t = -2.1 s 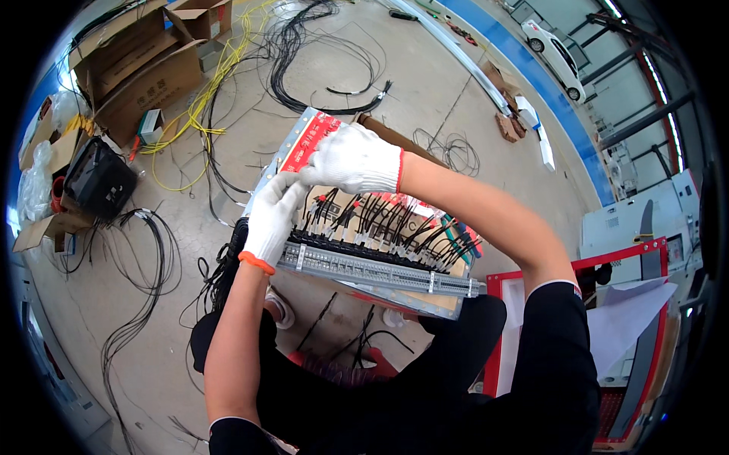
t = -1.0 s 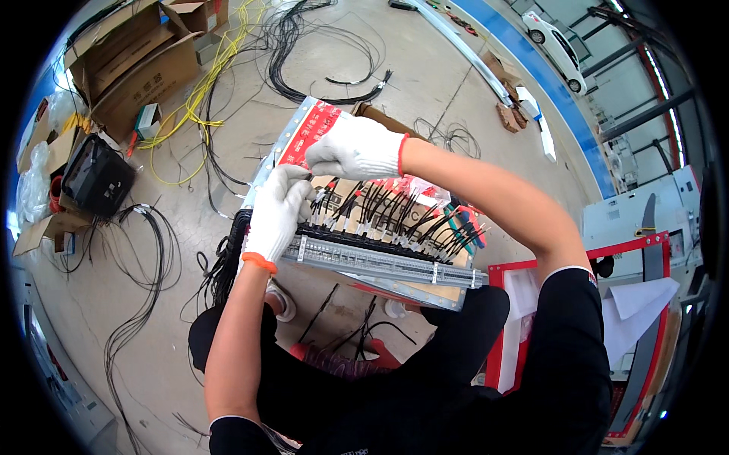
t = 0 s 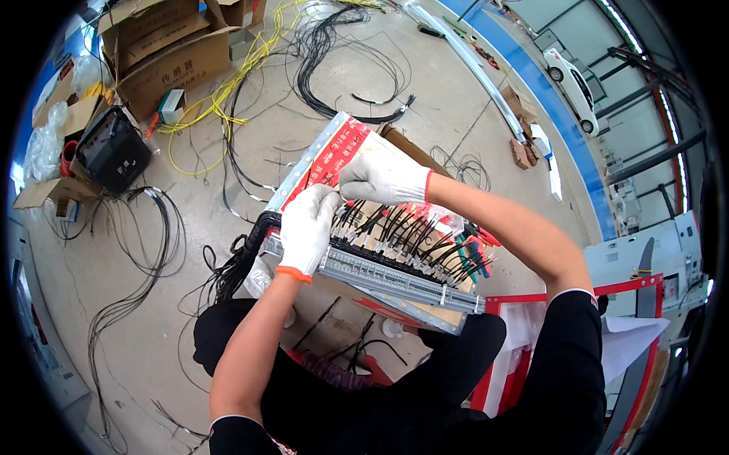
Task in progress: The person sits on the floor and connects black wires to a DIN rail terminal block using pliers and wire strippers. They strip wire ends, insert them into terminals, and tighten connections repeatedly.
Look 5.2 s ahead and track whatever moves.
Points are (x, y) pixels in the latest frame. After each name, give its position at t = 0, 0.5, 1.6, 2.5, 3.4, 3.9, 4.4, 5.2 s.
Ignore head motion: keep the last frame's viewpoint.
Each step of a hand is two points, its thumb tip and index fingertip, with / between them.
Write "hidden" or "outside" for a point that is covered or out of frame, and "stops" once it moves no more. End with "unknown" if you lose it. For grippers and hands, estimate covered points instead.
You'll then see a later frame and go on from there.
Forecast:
left hand: (335, 196)/(334, 197) (324, 192)/(330, 195) (327, 195)/(328, 194) (324, 191)/(328, 190) (254, 166)/(267, 163) (364, 278)/(365, 274) (336, 235)/(348, 232) (347, 223)/(338, 218)
right hand: (347, 191)/(347, 192) (352, 173)/(351, 169) (334, 182)/(331, 179) (338, 188)/(340, 182) (416, 238)/(401, 232) (417, 253)/(408, 255) (417, 255)/(409, 267) (354, 224)/(358, 224)

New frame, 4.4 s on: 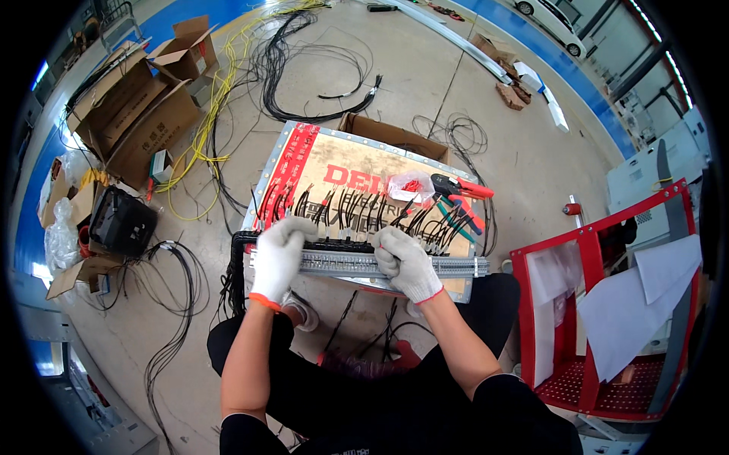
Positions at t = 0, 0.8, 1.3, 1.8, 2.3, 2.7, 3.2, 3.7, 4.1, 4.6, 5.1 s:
DIN rail terminal block with black wire harness: (359, 246) (354, 249) (351, 249) (356, 246) (360, 248) (370, 243) (376, 244) (368, 249) (361, 248) (355, 250) (348, 245)
left hand: (302, 235)/(313, 229) (310, 222)/(304, 219) (321, 237)/(315, 233) (322, 234)/(311, 234) (316, 240)/(308, 235) (307, 233)/(300, 231) (312, 229)/(298, 223) (320, 238)/(316, 231) (325, 227)/(323, 216) (328, 219)/(333, 209) (328, 216)/(339, 217)
right hand: (384, 233)/(380, 246) (320, 220)/(328, 218) (342, 221)/(336, 224) (330, 214)/(335, 220) (335, 211)/(332, 213) (329, 214)/(323, 212) (329, 211)/(327, 214) (338, 224)/(340, 225) (340, 223)/(343, 225) (348, 216)/(344, 205) (346, 209)/(336, 206)

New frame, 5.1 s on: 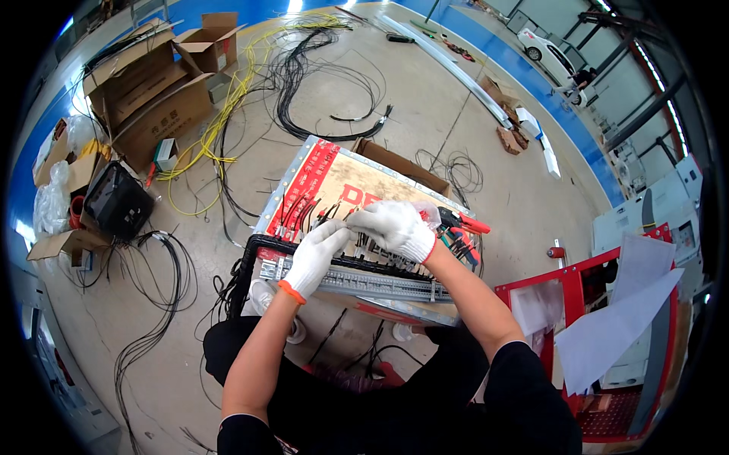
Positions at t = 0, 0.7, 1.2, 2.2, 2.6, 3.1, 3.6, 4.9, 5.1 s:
right hand: (363, 227)/(354, 223) (371, 207)/(370, 215) (360, 224)/(359, 220) (357, 216)/(357, 220) (361, 226)/(357, 219) (361, 227)/(363, 220) (365, 228)/(364, 221) (371, 238)/(376, 228) (363, 224)/(360, 230)

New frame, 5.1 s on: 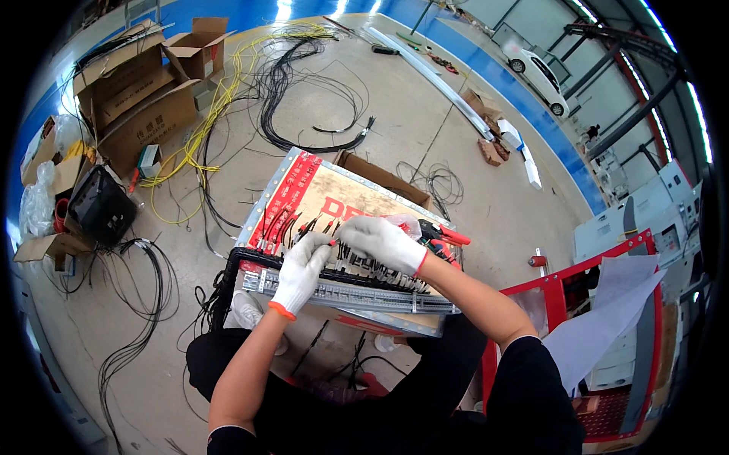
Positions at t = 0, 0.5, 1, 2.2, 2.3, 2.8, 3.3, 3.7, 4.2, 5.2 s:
DIN rail terminal block with black wire harness: (345, 278) (348, 278) (357, 278) (368, 282) (372, 280) (366, 280) (366, 280) (372, 283) (375, 282) (397, 292)
handful of small red ferrules: hidden hidden hidden hidden hidden hidden hidden (397, 216) (470, 229) hidden
left hand: (326, 249)/(331, 242) (321, 242)/(327, 241) (321, 249)/(323, 237) (386, 288)/(386, 280) (399, 292)/(401, 282) (398, 285)/(394, 276) (415, 298)/(415, 294) (409, 286)/(406, 283) (412, 281)/(415, 276) (441, 279)/(438, 279)
right hand: (346, 237)/(343, 242) (386, 256)/(368, 240) (446, 266)/(432, 260) (437, 215)/(426, 215) (416, 223)/(408, 221) (384, 224)/(386, 231) (384, 221)/(394, 234) (401, 219)/(395, 214) (476, 222)/(468, 219) (446, 276)/(438, 284)

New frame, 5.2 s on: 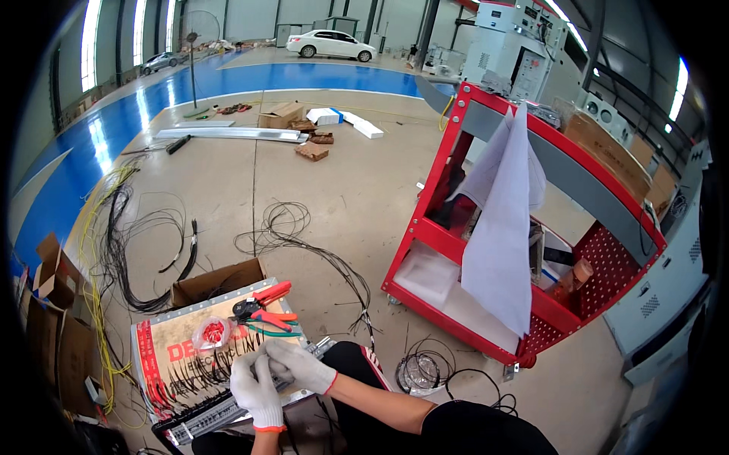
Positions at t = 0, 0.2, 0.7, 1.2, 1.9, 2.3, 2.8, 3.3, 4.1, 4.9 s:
left hand: (262, 358)/(260, 359) (274, 359)/(270, 361) (268, 364)/(242, 346) (273, 348)/(272, 347) (272, 348)/(272, 350) (274, 348)/(277, 353) (267, 347)/(271, 346) stops
right hand: (269, 348)/(268, 359) (282, 362)/(277, 360) (284, 312)/(283, 324) (275, 318)/(278, 324) (274, 320)/(277, 324) (273, 326)/(276, 324) (280, 320)/(277, 323) (277, 316)/(275, 325) (276, 330)/(269, 331) (269, 337)/(268, 333)

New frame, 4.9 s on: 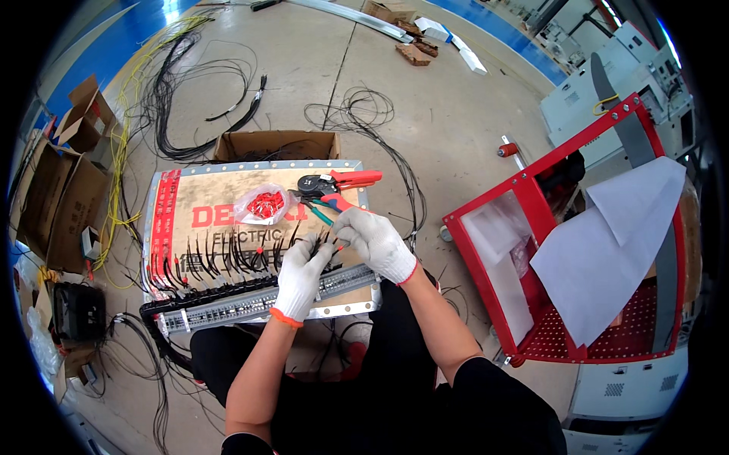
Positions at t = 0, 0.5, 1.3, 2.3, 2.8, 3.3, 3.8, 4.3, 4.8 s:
handful of small red ferrules: hidden (369, 244) hidden (378, 238) (388, 259) (386, 262) (385, 264) (384, 267) hidden
left hand: (329, 245)/(332, 243) (324, 243)/(332, 241) (328, 243)/(335, 244) (321, 248)/(321, 242) (317, 265)/(311, 256) (329, 270)/(328, 261) (332, 270)/(330, 261) (325, 262)/(325, 253) (317, 265)/(316, 256)
right hand: (341, 231)/(340, 225) (351, 221)/(334, 221) (346, 219)/(340, 224) (365, 209)/(342, 205) (390, 229)/(378, 244) (363, 250)/(351, 253) (355, 255)/(352, 257) (380, 246)/(364, 249) (366, 262)/(358, 262)

